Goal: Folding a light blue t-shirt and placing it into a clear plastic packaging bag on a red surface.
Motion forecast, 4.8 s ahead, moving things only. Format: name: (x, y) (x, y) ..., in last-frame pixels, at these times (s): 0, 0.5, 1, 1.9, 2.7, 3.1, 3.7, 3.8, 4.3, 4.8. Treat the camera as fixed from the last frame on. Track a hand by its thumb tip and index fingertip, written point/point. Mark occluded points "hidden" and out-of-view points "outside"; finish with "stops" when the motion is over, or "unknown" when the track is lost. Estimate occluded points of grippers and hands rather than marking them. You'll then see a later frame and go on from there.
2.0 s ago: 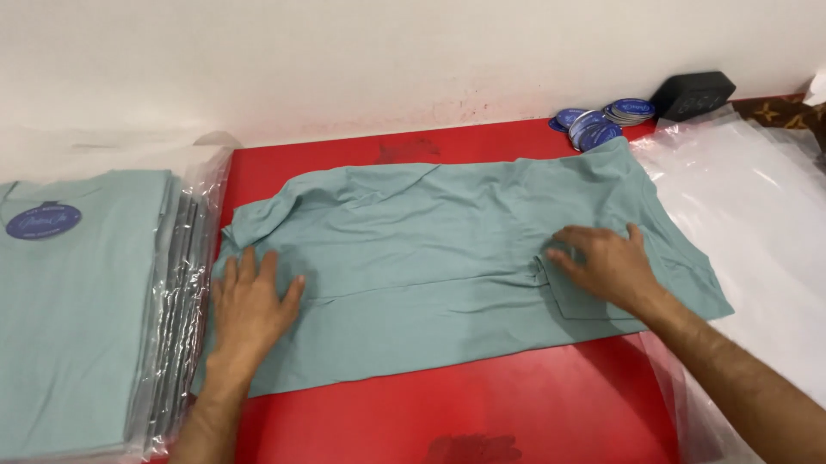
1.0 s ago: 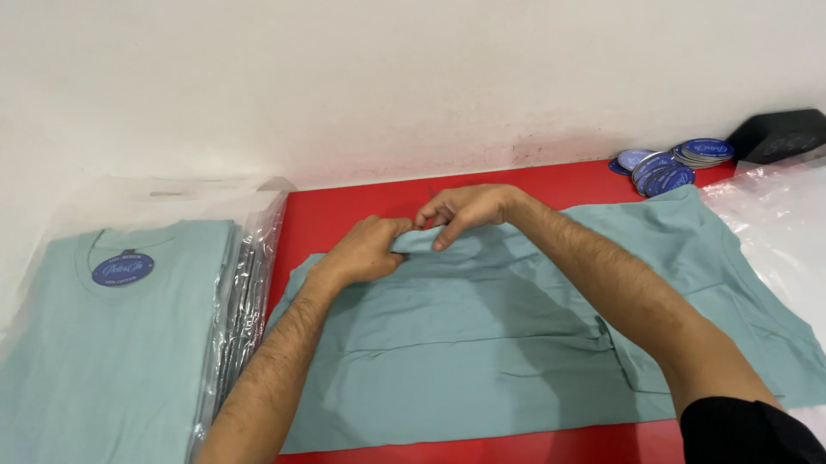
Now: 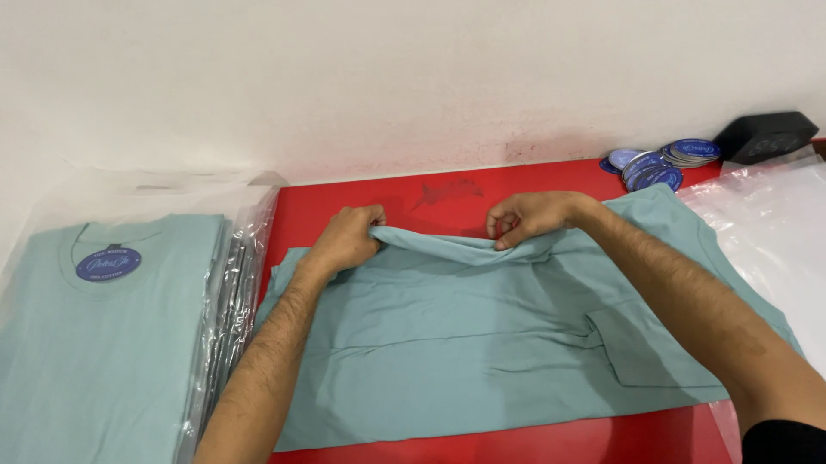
light blue t-shirt: (497, 329) (500, 333) (493, 322) (492, 306) (497, 295) (504, 305) (501, 310) (503, 313) (477, 328) (487, 340)
left hand: (369, 243)/(382, 236) (374, 243)/(384, 234) (374, 250)/(386, 238) (369, 248)/(372, 233) (307, 246)/(302, 233) (282, 313)/(301, 302) (277, 327)/(287, 316) (281, 331)/(291, 316) (329, 344)/(338, 327) (329, 310)/(326, 295)
right hand: (496, 251)/(491, 240) (543, 287)/(526, 277) (556, 219)/(581, 226) (676, 135)/(662, 141) (685, 204)/(671, 192) (676, 280)/(664, 261) (692, 327)/(677, 308) (694, 334)/(677, 313) (673, 362)/(671, 344) (726, 222)/(737, 256)

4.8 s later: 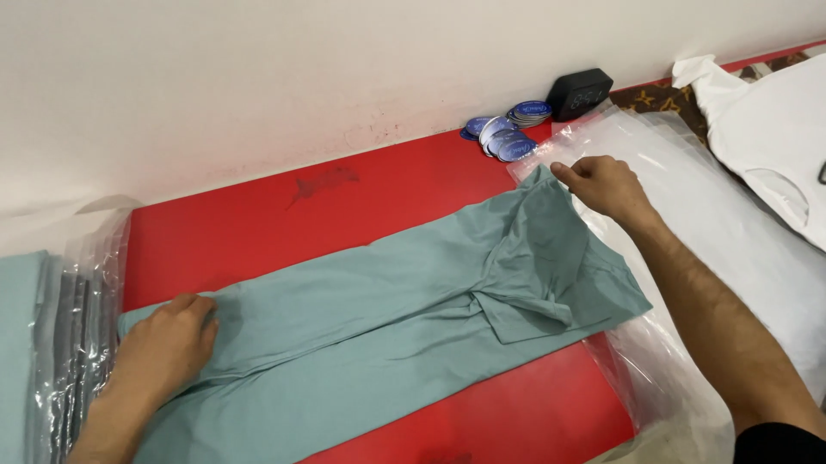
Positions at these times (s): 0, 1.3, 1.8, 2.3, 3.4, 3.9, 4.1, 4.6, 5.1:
light blue t-shirt: (387, 316) (391, 296) (395, 295) (399, 289) (442, 268) (481, 275) (490, 269) (507, 259) (508, 257)
left hand: (214, 327)/(211, 312) (180, 294)/(178, 303) (190, 292)/(183, 301) (246, 294)/(234, 272) (587, 269)/(566, 228) (511, 203)/(517, 206) (498, 179)/(505, 186) (521, 175)/(528, 184) (536, 188)/(542, 196)
right hand: (553, 166)/(568, 193) (567, 155)/(566, 162) (556, 159)/(559, 169) (561, 169)/(544, 148) (544, 171)/(539, 162) (558, 163)/(548, 144) (573, 159)/(558, 139) (574, 165)/(562, 139) (574, 155)/(566, 137)

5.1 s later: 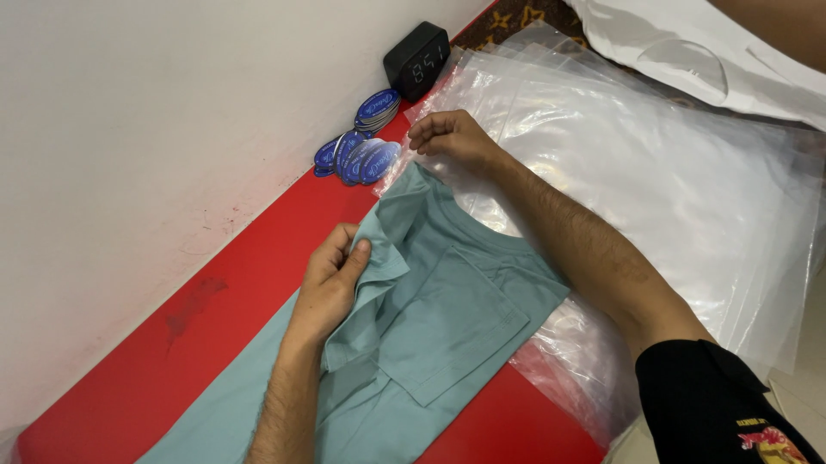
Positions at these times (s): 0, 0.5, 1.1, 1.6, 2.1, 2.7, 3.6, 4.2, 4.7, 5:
light blue t-shirt: (336, 380) (306, 394) (282, 447) (282, 447) (282, 447) (282, 447) (270, 455) (270, 453) (274, 449) (271, 446)
left hand: (370, 241)/(386, 241) (370, 307)/(363, 282) (336, 351)/(318, 311) (260, 402)/(225, 377) outside/(135, 450) outside (443, 340)/(442, 319) (416, 329)/(409, 323) (394, 303)/(385, 285) (374, 287)/(360, 262)
right hand: (425, 150)/(407, 135) (414, 139)/(407, 132) (391, 262)/(379, 222) (385, 251)/(374, 209) (382, 266)/(368, 225) (376, 266)/(367, 229) (471, 298)/(458, 294) (513, 262)/(477, 250) (478, 214)/(469, 218) (443, 208)/(444, 205)

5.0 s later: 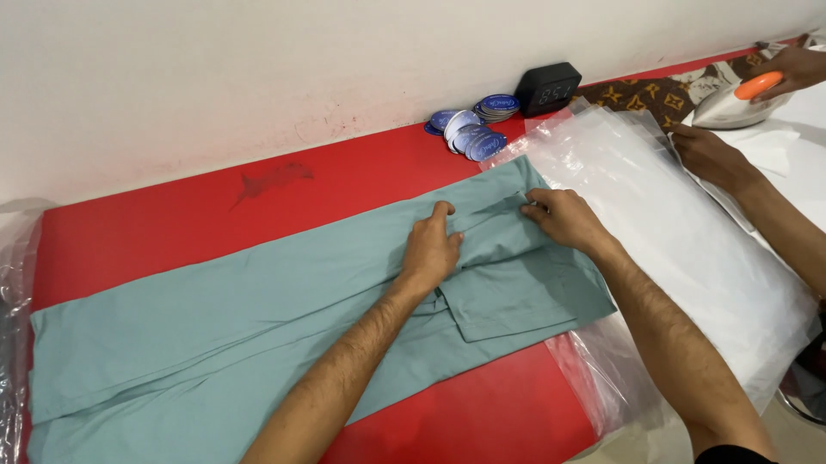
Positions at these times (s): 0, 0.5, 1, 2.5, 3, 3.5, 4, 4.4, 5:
left hand: (458, 238)/(452, 214) (450, 224)/(452, 211) (475, 245)/(468, 218) (184, 296)/(160, 267) (130, 297)/(92, 275) (191, 286)/(178, 256) (148, 293)/(119, 270) (244, 370)/(231, 330) (167, 402)/(140, 359)
right hand: (526, 208)/(525, 207) (524, 205)/(525, 198) (506, 200)/(512, 176) (455, 229)/(461, 196) (454, 218)/(463, 199) (240, 294)/(243, 252) (318, 254)/(332, 215) (256, 392)/(257, 335) (379, 377)/(373, 343)

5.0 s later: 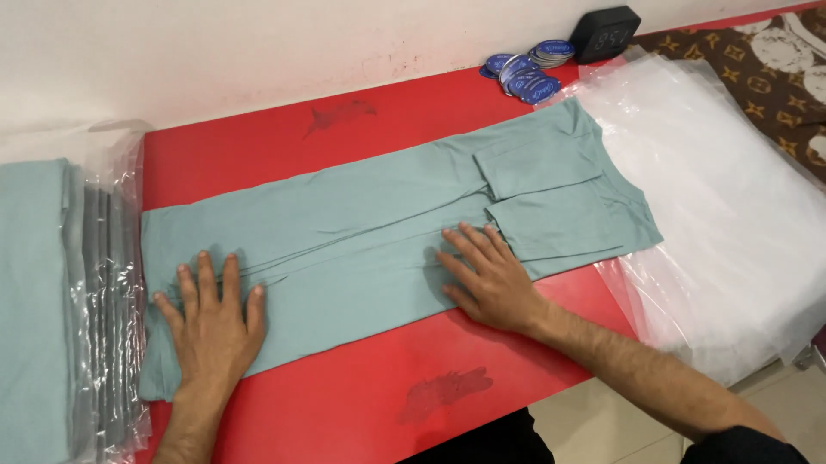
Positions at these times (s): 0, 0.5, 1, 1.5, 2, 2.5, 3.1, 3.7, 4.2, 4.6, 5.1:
light blue t-shirt: (407, 236) (407, 236) (407, 236) (407, 236) (379, 237) (407, 229) (414, 230) (414, 230) (414, 230) (414, 230) (434, 222)
left hand: (261, 291)/(235, 255) (253, 293)/(229, 258) (248, 291)/(211, 266) (223, 397)/(186, 379) (231, 367)/(197, 362) (220, 376)/(208, 333) (294, 366)/(260, 330) (228, 368)/(209, 348) (279, 312)/(232, 284) (262, 342)/(225, 314) (250, 350)/(230, 347)
right hand: (443, 284)/(439, 253) (493, 266)/(491, 243) (531, 212)/(534, 177) (280, 219)/(275, 203) (188, 229)/(171, 229) (253, 189)/(216, 205) (208, 226)/(191, 195) (207, 216)/(192, 190) (186, 263)/(189, 215) (196, 236)/(190, 208) (210, 234)/(209, 230)

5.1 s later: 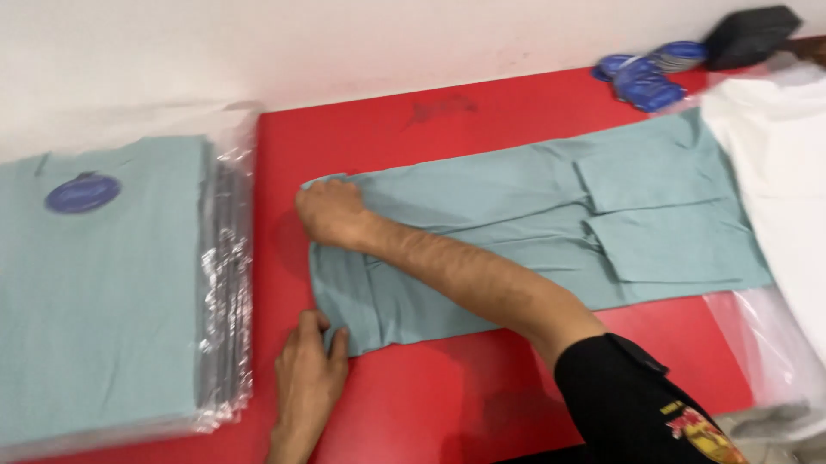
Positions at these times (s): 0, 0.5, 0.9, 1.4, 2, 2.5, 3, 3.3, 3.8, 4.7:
light blue t-shirt: (542, 232) (510, 248) (477, 254) (555, 224) (549, 230) (548, 235) (548, 235) (548, 235) (538, 232) (524, 236)
left hand: (344, 333)/(326, 327) (265, 360)/(290, 341) (311, 321)/(307, 322) (665, 265)/(702, 263) (657, 286)/(682, 282) (658, 282)/(655, 258) (506, 205)/(476, 175) (456, 182)/(428, 162) (422, 174)/(419, 174) (482, 189)/(450, 162)
right hand: (315, 218)/(312, 213) (276, 222)/(281, 228) (304, 159)/(266, 141) (603, 156)/(581, 124) (599, 165)/(589, 140) (622, 125)/(627, 102) (541, 179)/(552, 148) (575, 145)/(592, 121) (598, 136)/(604, 132) (531, 175)/(534, 143)

